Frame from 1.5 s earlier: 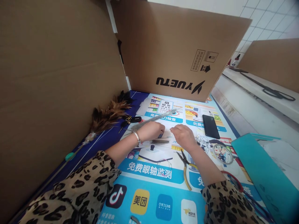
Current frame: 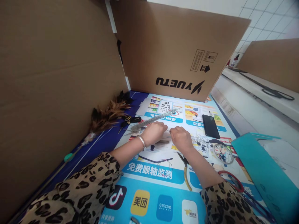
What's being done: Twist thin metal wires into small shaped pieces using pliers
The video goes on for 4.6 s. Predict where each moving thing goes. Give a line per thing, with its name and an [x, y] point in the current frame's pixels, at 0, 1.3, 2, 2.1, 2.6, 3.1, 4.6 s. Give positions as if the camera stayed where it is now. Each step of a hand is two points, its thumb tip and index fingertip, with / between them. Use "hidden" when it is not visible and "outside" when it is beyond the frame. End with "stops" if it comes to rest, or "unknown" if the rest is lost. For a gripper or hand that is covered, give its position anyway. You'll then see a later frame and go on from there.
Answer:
small twisted silver wire piece: [169, 130] [170, 130] [170, 130] [170, 130] [176, 134] [175, 135] hidden
left hand: [163, 130]/[163, 132] [170, 129]/[169, 129] [170, 129]/[169, 129] [170, 129]/[169, 130] [169, 133]/[169, 134] [163, 139]/[161, 140] [165, 144]/[163, 145]
right hand: [174, 132]/[172, 133] [173, 128]/[172, 128] [172, 128]/[172, 128] [172, 128]/[171, 128] [177, 129]/[176, 130] [178, 132]/[177, 131] [172, 141]/[171, 141]

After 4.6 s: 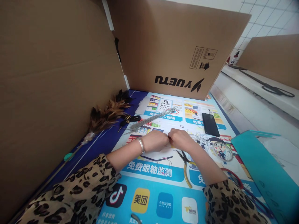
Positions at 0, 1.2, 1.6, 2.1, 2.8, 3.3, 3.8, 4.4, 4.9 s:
left hand: [165, 143]/[163, 144] [162, 130]/[162, 132] [163, 131]/[163, 132] [165, 126]/[167, 128] [169, 127]/[168, 127] stops
right hand: [172, 140]/[171, 139] [173, 132]/[171, 133] [173, 133]/[171, 134] [172, 130]/[170, 130] [170, 128]/[171, 130] stops

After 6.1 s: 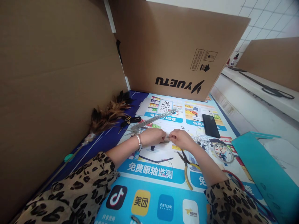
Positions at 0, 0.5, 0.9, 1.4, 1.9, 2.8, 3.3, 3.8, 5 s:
small twisted silver wire piece: [168, 137] [166, 137] [167, 136] [168, 137] [167, 137] [167, 136] [167, 137] [168, 137] [175, 135]
right hand: [171, 138]/[170, 140] [172, 141]/[170, 142] [173, 142]/[170, 141] [171, 140]/[170, 141] [172, 139]/[170, 141] [170, 138]/[168, 140] [170, 138]/[172, 141] [170, 138]/[172, 143] [175, 131]/[176, 135]

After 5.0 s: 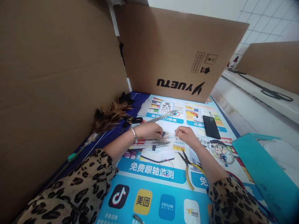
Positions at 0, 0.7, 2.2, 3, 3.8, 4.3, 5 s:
small twisted silver wire piece: [176, 136] [172, 130] [180, 127] [181, 128] [180, 130] stops
left hand: [162, 138]/[160, 139] [163, 132]/[162, 134] [176, 127]/[177, 128] [179, 127]/[178, 128] [180, 127]/[179, 128] [181, 128]/[178, 128] [179, 130]/[177, 131]
right hand: [176, 132]/[177, 136] [175, 131]/[173, 128] [185, 125]/[182, 126] [185, 125]/[184, 126] [184, 126]/[183, 126] [183, 126]/[182, 127] [181, 128]/[181, 129]

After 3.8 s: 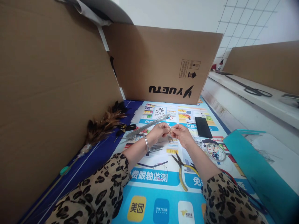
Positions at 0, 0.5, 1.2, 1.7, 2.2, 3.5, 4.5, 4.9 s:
small twisted silver wire piece: [171, 133] [170, 133] [171, 135] [170, 139] stops
left hand: [171, 130]/[170, 131] [171, 130]/[169, 131] [170, 133]/[169, 134] [158, 140]/[159, 140] [161, 142]/[161, 144] [165, 144]/[164, 145] stops
right hand: [174, 129]/[174, 129] [173, 129]/[173, 130] [173, 131]/[173, 132] [173, 138]/[173, 139] [171, 132]/[172, 135] stops

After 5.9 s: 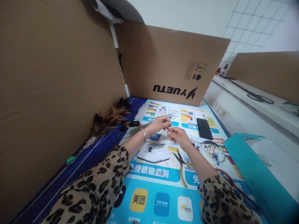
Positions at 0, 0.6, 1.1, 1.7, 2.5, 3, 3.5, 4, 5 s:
small twisted silver wire piece: [169, 129] [171, 132] [172, 132] [172, 134] [172, 132] [172, 133] [172, 134] [172, 134] [171, 138]
left hand: [171, 123]/[171, 124] [170, 130]/[169, 130] [171, 129]/[169, 130] [169, 127]/[170, 128] [173, 130]/[172, 129] [172, 129]/[171, 129] [172, 131]/[171, 131] [173, 131]/[171, 131] [161, 139]/[162, 140]
right hand: [170, 132]/[169, 134] [174, 132]/[172, 133] [174, 131]/[172, 132] [174, 129]/[173, 129] [175, 128]/[174, 128] [175, 128]/[175, 128] [174, 129]/[174, 129] [174, 129]/[174, 130] [173, 133]/[174, 135]

